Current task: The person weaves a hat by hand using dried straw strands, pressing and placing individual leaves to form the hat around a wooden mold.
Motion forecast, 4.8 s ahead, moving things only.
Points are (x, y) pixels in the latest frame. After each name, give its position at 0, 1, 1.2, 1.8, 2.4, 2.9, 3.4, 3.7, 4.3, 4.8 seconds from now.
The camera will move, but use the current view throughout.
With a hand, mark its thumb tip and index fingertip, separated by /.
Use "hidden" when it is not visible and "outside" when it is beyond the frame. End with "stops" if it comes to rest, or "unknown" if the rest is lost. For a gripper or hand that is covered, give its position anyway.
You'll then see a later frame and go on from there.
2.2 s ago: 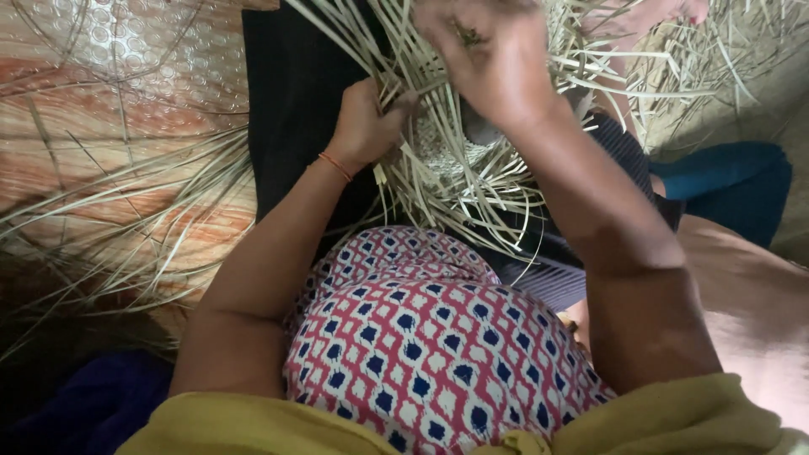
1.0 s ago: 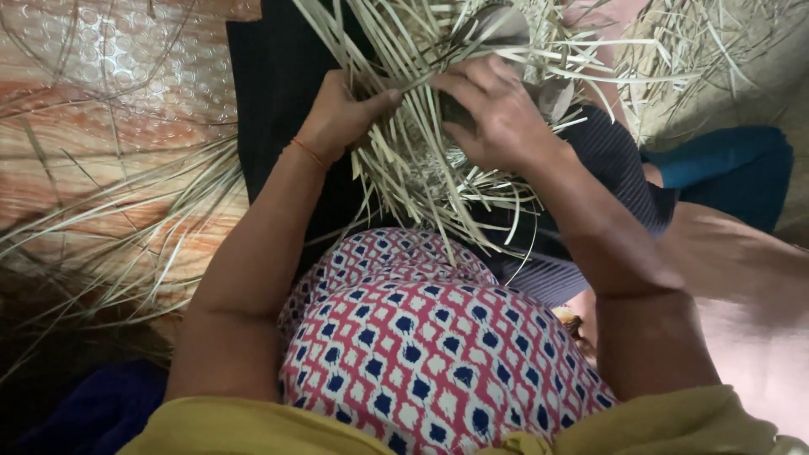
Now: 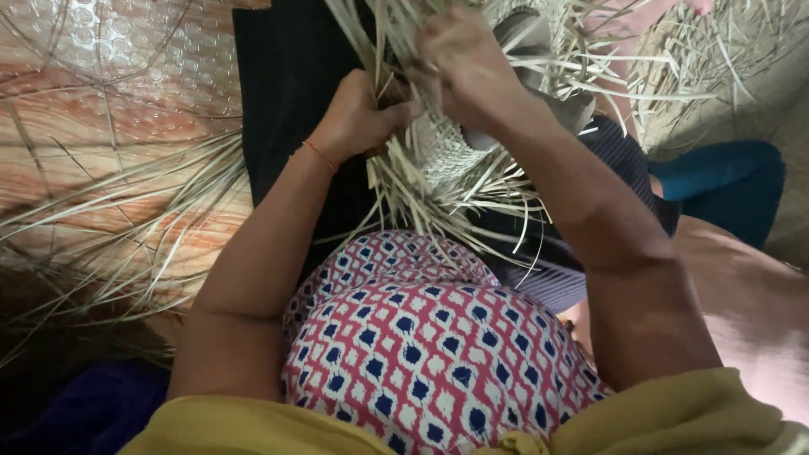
left hand: (410, 113)/(408, 111) (411, 101)/(411, 102) (411, 107)/(405, 100) (416, 92)/(410, 93) (420, 101)/(424, 88) (420, 97)/(423, 83) (424, 96)/(423, 91) (422, 102)/(422, 84) (429, 91)/(419, 90) (426, 89)/(426, 78)
right hand: (404, 73)/(409, 39) (430, 88)/(427, 87) (416, 73)/(417, 55) (435, 103)/(423, 107) (435, 87)/(433, 83) (426, 76)/(430, 60) (447, 83)/(445, 81) (427, 36)/(429, 32) (446, 84)/(438, 82) (437, 23)/(444, 12)

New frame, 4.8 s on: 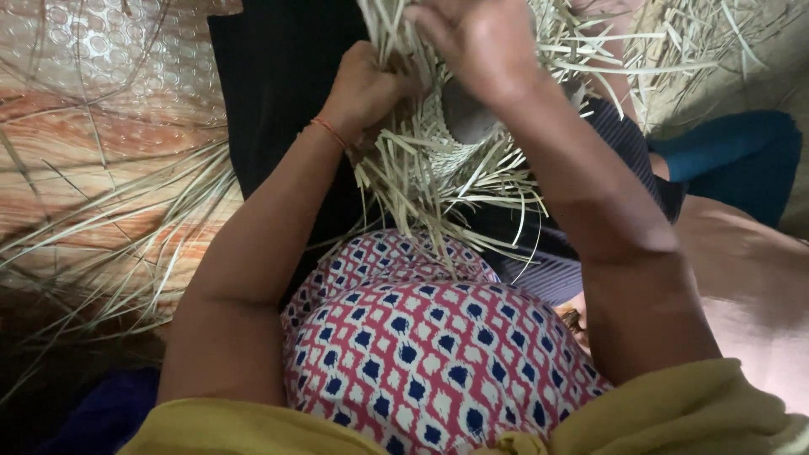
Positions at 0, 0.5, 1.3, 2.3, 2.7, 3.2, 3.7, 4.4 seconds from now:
partly woven straw hat on wooden mold: (450, 104) (449, 105) (452, 103) (456, 98) (454, 101) (449, 99) (439, 90) (454, 88)
left hand: (414, 87)/(413, 76) (420, 84)/(421, 71) (426, 79)/(424, 65) (400, 45)/(397, 46) (384, 123)/(369, 119) (350, 82)/(354, 119) (194, 54)/(180, 60) (438, 183)/(452, 143)
right hand: (419, 19)/(425, 7) (447, 94)/(435, 89) (434, 61)/(433, 35) (447, 163)/(451, 164) (402, 182)/(379, 125) (390, 209)/(356, 181) (396, 220)/(367, 195) (488, 177)/(489, 160)

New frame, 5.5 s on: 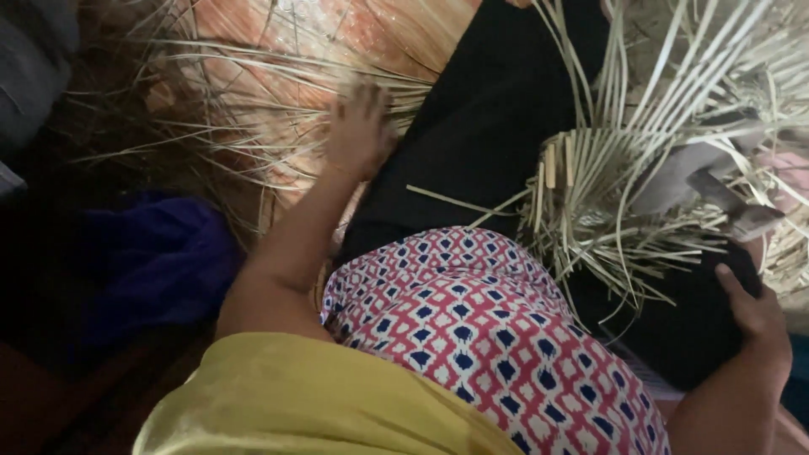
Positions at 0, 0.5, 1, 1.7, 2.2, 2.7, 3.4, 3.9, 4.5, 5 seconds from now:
long dried straw strand: hidden hidden hidden hidden hidden (329, 122) (433, 171) (805, 329) (730, 308) outside
left hand: (392, 123)/(381, 88) (412, 149)/(402, 111) (393, 154)/(391, 135) (364, 154)/(367, 127) (352, 140)/(347, 132) (341, 134)/(336, 125) (477, 118)/(484, 110) (721, 242)/(746, 246) (628, 270)/(637, 269) (412, 63)/(422, 57)

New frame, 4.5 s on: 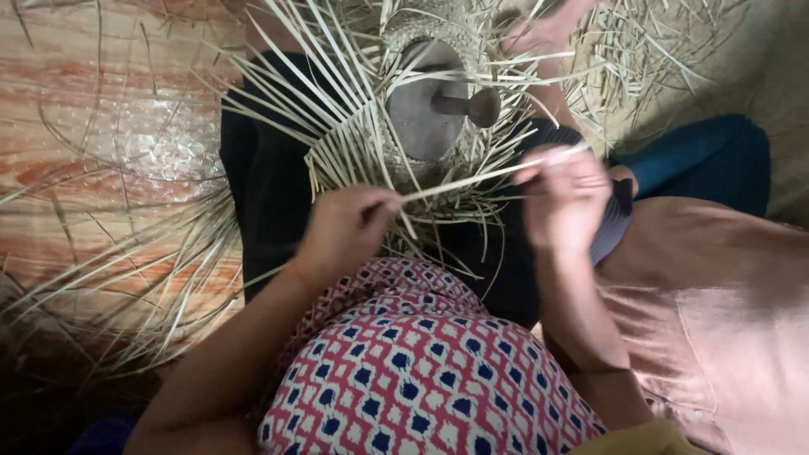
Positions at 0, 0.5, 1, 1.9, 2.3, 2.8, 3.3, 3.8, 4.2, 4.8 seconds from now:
long dried straw strand: (474, 179) (656, 148) (428, 242) (384, 65) (297, 137) (355, 66) (326, 108) (289, 152) (295, 160) (294, 162)
left hand: (389, 208)/(396, 202) (106, 190)/(109, 180) (406, 225)/(422, 209) (263, 164)/(278, 167) (274, 171)/(278, 160) (286, 181)/(270, 144) (298, 152)/(306, 174) (265, 189)/(259, 186) (264, 169)/(259, 156) (277, 167)/(276, 152)
right hand: (549, 152)/(547, 165) outside/(803, 114) (447, 250)/(431, 264) unknown

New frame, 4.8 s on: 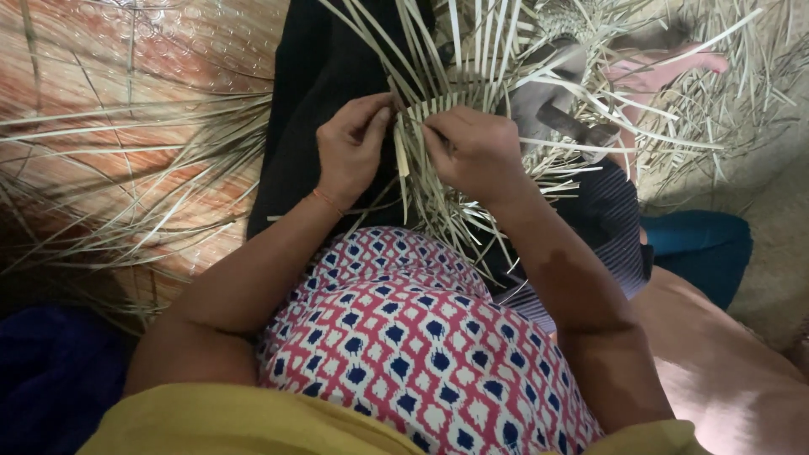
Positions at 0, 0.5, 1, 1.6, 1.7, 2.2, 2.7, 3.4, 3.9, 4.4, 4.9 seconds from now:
long dried straw strand: (412, 118) (423, 112) (551, 83) (483, 93) (479, 89) (458, 95) (480, 98) (489, 92) (485, 88) hidden hidden
left hand: (386, 114)/(393, 99) (418, 121)/(414, 113) (414, 115)/(413, 118) (412, 108)/(414, 113) (410, 107)/(412, 111) (412, 106)/(418, 112) (419, 109)/(418, 111) (472, 98)/(475, 84) (456, 92)/(456, 89) (459, 93)/(460, 88) (459, 99)/(458, 99)
right hand: (424, 123)/(425, 121) (429, 119)/(433, 117) (654, 81)/(667, 71) (494, 137)/(534, 68) (489, 131)/(531, 68) (456, 133)/(465, 92) (515, 127)/(512, 109) (498, 118)/(503, 79) (480, 125)/(516, 78) (482, 107)/(477, 92) (485, 73)/(503, 69)

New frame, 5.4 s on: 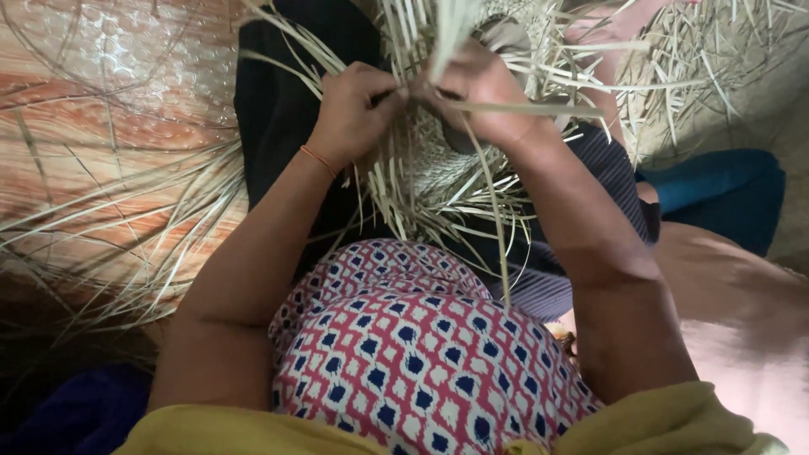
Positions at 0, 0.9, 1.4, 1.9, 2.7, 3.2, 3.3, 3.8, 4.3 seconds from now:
left hand: (400, 97)/(402, 94) (405, 97)/(394, 97) (413, 83)/(401, 93) (419, 95)/(397, 93) (417, 92)/(411, 86) (422, 78)/(409, 74) (420, 76)/(414, 76) (421, 76)/(402, 77) (421, 78)/(412, 70)
right hand: (420, 94)/(419, 84) (421, 72)/(424, 55) (444, 102)/(427, 100) (425, 64)/(435, 53) (439, 60)/(436, 48) (439, 81)/(438, 81) (444, 94)/(431, 87) (459, 99)/(446, 87) (452, 39)/(470, 23)

